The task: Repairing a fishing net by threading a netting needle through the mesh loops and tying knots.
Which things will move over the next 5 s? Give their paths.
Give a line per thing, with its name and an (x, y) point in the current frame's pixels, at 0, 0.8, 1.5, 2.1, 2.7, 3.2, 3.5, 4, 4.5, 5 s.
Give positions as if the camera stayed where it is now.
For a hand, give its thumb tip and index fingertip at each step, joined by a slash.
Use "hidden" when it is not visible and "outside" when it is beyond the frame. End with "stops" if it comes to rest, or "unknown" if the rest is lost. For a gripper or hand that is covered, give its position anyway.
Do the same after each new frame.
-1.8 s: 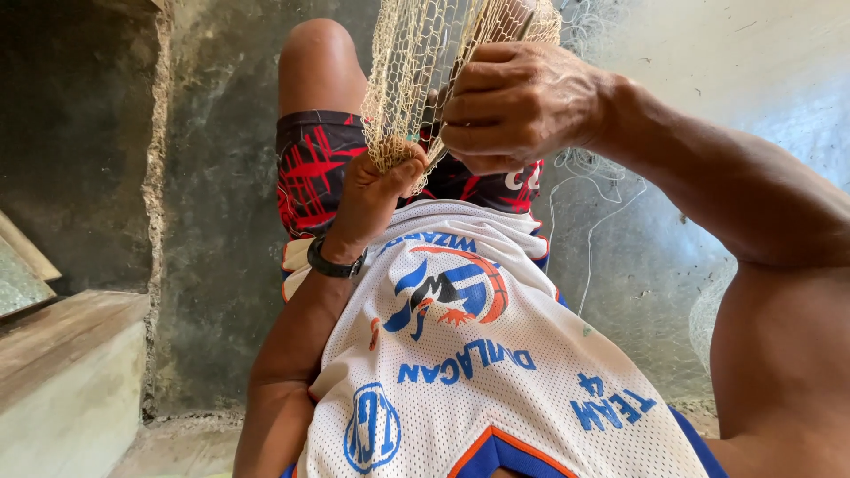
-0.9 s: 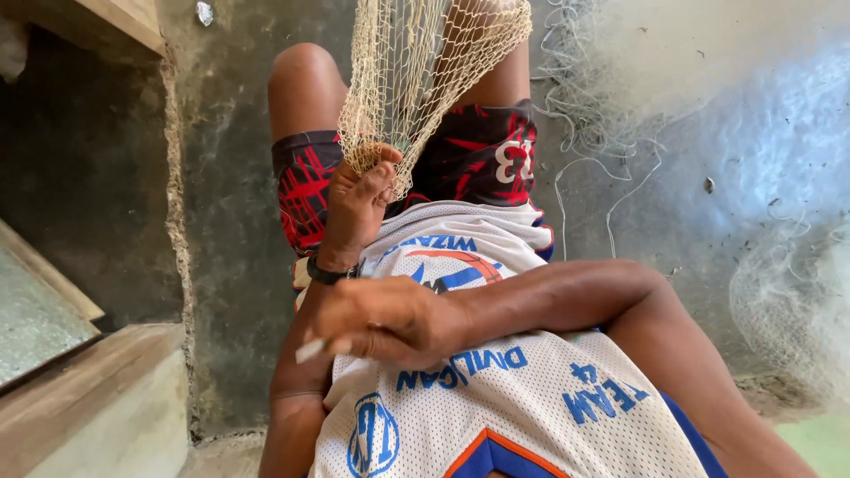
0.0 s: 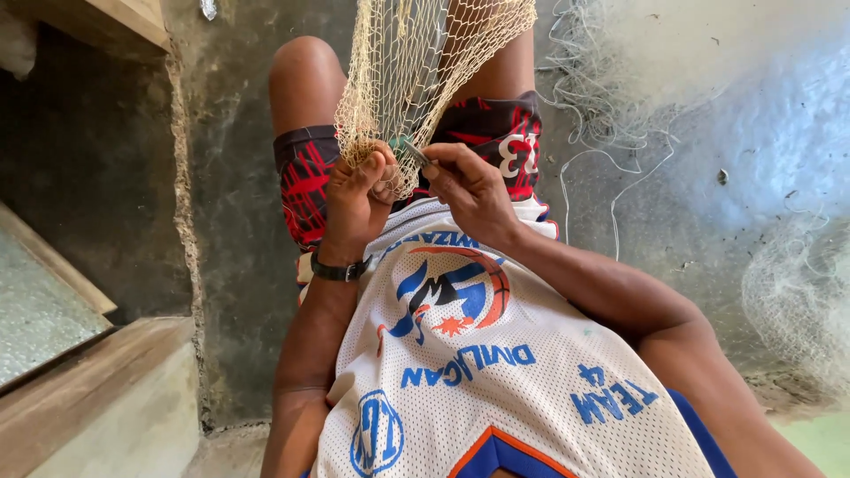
beige fishing net: (412, 73) (401, 68) (404, 76) (412, 77) (413, 80) (426, 75) (431, 70) (441, 61) (434, 65) (423, 68)
slim grey netting needle: (432, 166) (426, 210) (421, 256) (383, 260) (385, 268) (396, 251) (462, 130) (426, 193) (392, 284) (488, 154)
left hand: (375, 154)/(389, 159) (381, 154)/(392, 151) (380, 169)/(386, 155) (400, 177)/(403, 165) (402, 172)/(393, 162) (409, 175)/(402, 174) (412, 183)/(414, 172) (394, 183)/(419, 172) (406, 175)/(410, 175) (386, 158)/(401, 173)
right hand: (431, 170)/(425, 153) (498, 234)/(480, 228) (401, 262)/(388, 255) (367, 268)/(348, 254) (370, 274)/(348, 259) (377, 261)/(351, 232) (433, 153)/(418, 158) (416, 220)/(389, 245) (406, 301)/(362, 268) (496, 160)/(478, 146)

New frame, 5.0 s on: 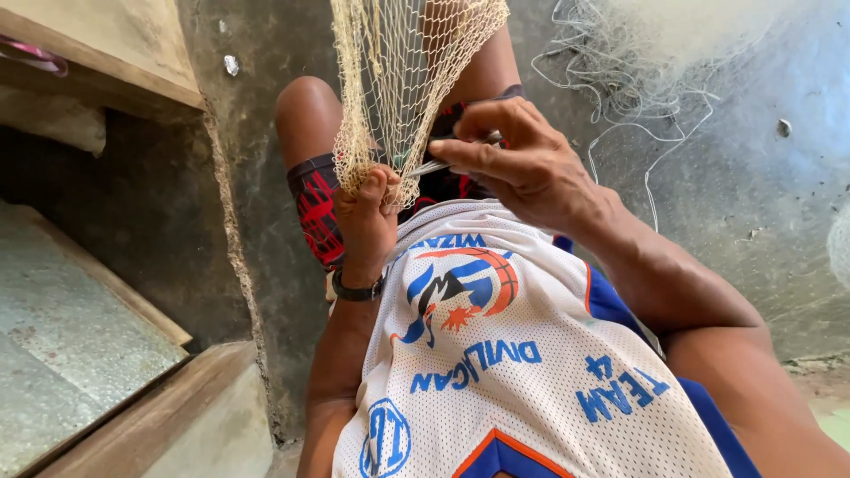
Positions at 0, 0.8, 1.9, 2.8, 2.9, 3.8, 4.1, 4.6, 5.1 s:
slim grey netting needle: (452, 158) (437, 177) (534, 179) (451, 174) (451, 175) (450, 176) (450, 180) (435, 190) (410, 208)
left hand: (377, 174)/(395, 186) (397, 182)/(414, 190) (406, 187)/(420, 187) (408, 189)/(410, 193) (409, 190)/(409, 190) (405, 192)/(411, 194) (406, 192)/(412, 194) (404, 200)/(415, 203) (402, 205)/(406, 205)
right hand: (462, 162)/(438, 153) (436, 191)/(435, 171) (533, 203)/(528, 182) (455, 172)/(439, 169) (451, 171)/(435, 169) (452, 175)/(436, 172) (453, 178)/(437, 176) (438, 198)/(428, 176) (410, 226)/(392, 208)

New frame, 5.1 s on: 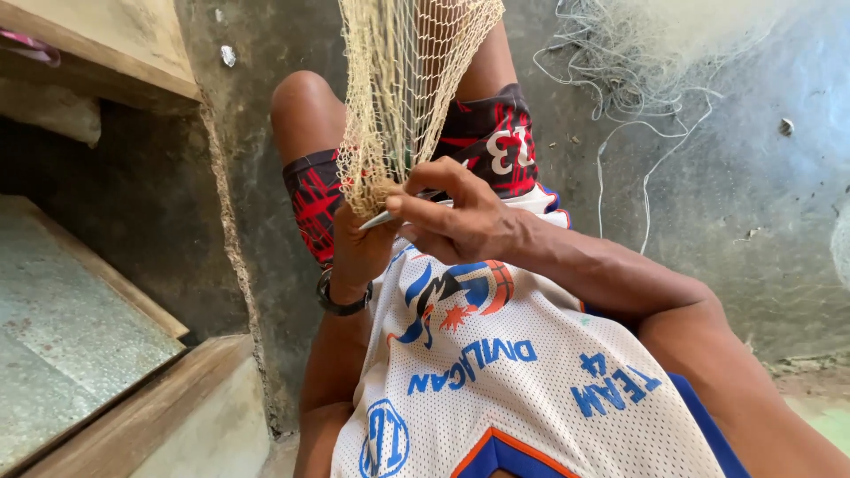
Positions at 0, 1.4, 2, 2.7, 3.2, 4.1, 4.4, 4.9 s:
beige fishing net: (402, 86) (405, 86) (396, 82) (396, 77) (395, 77) (388, 89) stops
slim grey netting needle: (409, 206) (484, 243) (446, 263) (398, 288) (416, 297) (431, 161) (431, 158) (438, 162)
left hand: (401, 202)/(406, 202) (396, 171)/(410, 173) (383, 156)/(392, 170) (396, 178)/(391, 158) (395, 179)/(394, 170) (363, 183)/(387, 185) (364, 187)/(378, 189) (371, 194)/(373, 193)
right hand: (409, 224)/(392, 205) (468, 257)/(454, 257) (416, 298)/(420, 304) (399, 297)/(362, 270) (422, 303)/(388, 291) (432, 161)/(416, 152) (435, 157)/(422, 153) (443, 164)/(432, 159)

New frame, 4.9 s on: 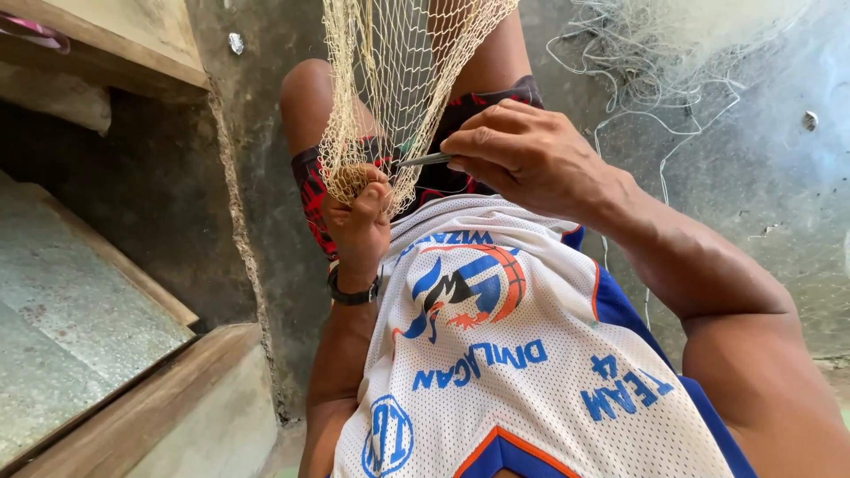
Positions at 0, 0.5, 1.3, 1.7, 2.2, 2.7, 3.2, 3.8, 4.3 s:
slim grey netting needle: (449, 155) (437, 156) (441, 157) (453, 146) (443, 152) (429, 158) (402, 170) (404, 190) (408, 212)
left hand: (378, 186)/(381, 185) (370, 185)/(382, 178) (377, 181)/(391, 196) (379, 183)/(393, 210) (381, 182)/(398, 202) (380, 182)/(394, 187) (384, 180)/(401, 182) (388, 176)/(406, 201) (386, 171)/(405, 190)
right hand: (453, 157)/(442, 152) (434, 154)/(424, 152) (444, 160)/(433, 149) (452, 150)/(447, 139) (441, 156)/(437, 145) (430, 163)/(420, 153) (410, 182)/(381, 182) (419, 235)/(388, 220) (418, 257)/(417, 269)

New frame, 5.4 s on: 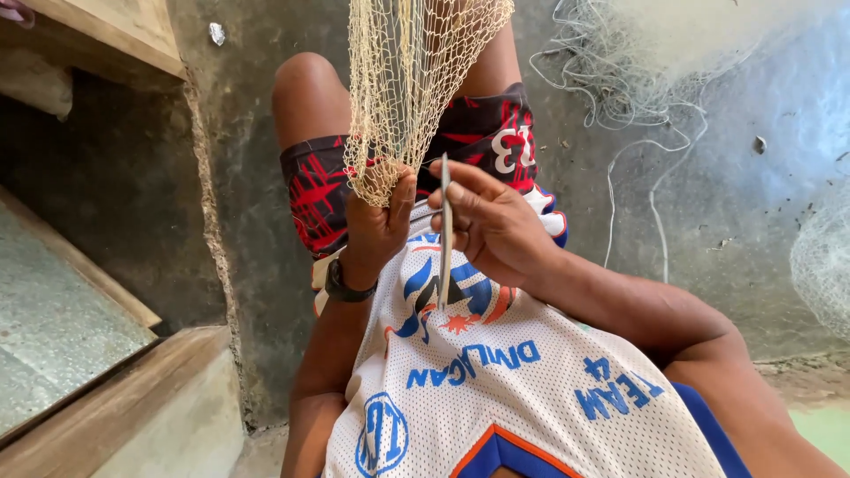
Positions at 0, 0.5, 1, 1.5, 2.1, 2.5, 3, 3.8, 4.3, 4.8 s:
beige fishing net: (409, 80) (409, 81) (406, 81) (403, 73) (401, 50) (392, 21) outside (301, 58) (271, 104) (302, 86)
slim grey netting needle: (445, 232) (503, 179) (579, 217) (505, 252) (461, 294) (391, 302) (380, 289) (345, 290) (468, 126) (559, 58)
left hand: (412, 181)/(410, 174) (394, 171)/(412, 175) (385, 165)/(405, 176) (384, 155)/(390, 164) (376, 152)/(378, 161) (354, 147)/(348, 156) (327, 147)/(336, 163) (225, 160)/(245, 140) (216, 179)/(248, 149) (208, 179)/(246, 145)
right hand: (454, 189)/(433, 164) (528, 166)/(528, 149) (597, 157)/(592, 158) (491, 260)/(482, 254) (459, 301)/(457, 294) (395, 300)/(396, 298) (387, 293)/(389, 287) (333, 297)/(314, 285) (436, 106)/(421, 104) (540, 23)/(527, 19)

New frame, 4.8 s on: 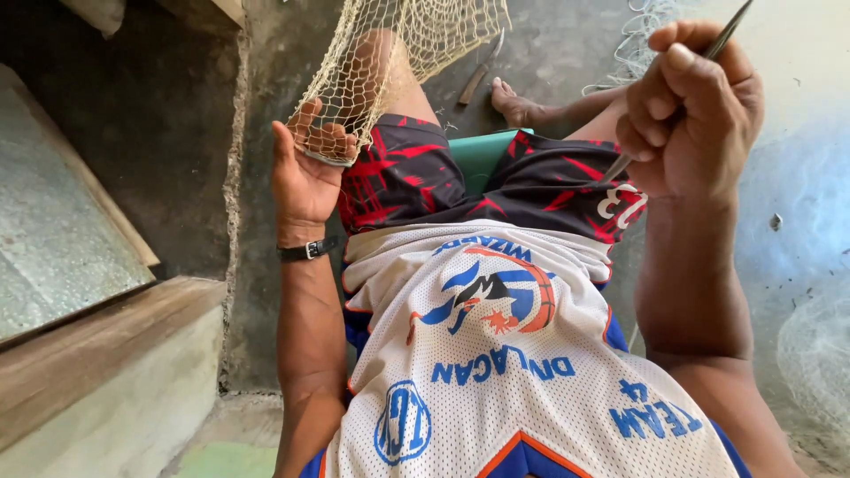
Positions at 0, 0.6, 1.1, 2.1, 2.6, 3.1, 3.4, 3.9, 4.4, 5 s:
beige fishing net: (388, 60) (431, 57) (417, 48) outside outside outside outside outside outside outside
slim grey netting needle: (680, 88) (670, 147) (609, 135) (632, 152) (682, 212) (597, 301) (560, 337) (555, 334) (554, 321) (564, 314)
wooden-handled knife: (481, 70) (481, 70) (481, 70) (481, 70) (481, 70) (481, 70) (481, 70) (552, 54) (535, 69) (497, 121)
left hand: (275, 128)/(317, 104) (307, 134)/(324, 120) (365, 143)/(366, 135) (413, 52)/(425, 53) (422, 38)/(429, 43) (419, 42)/(421, 57) (412, 78)/(423, 81) (407, 81)/(419, 100) (401, 40)/(413, 59) (459, 34)/(460, 50)
right hand: (672, 50)/(658, 44) (674, 115)/(669, 109) (602, 114)/(594, 106) (627, 140)/(630, 130) (696, 219)/(667, 226) (698, 1)/outside (524, 50)/(540, 62) (544, 45)/(559, 44) (529, 48)/(520, 44) (491, 89)/(473, 100)

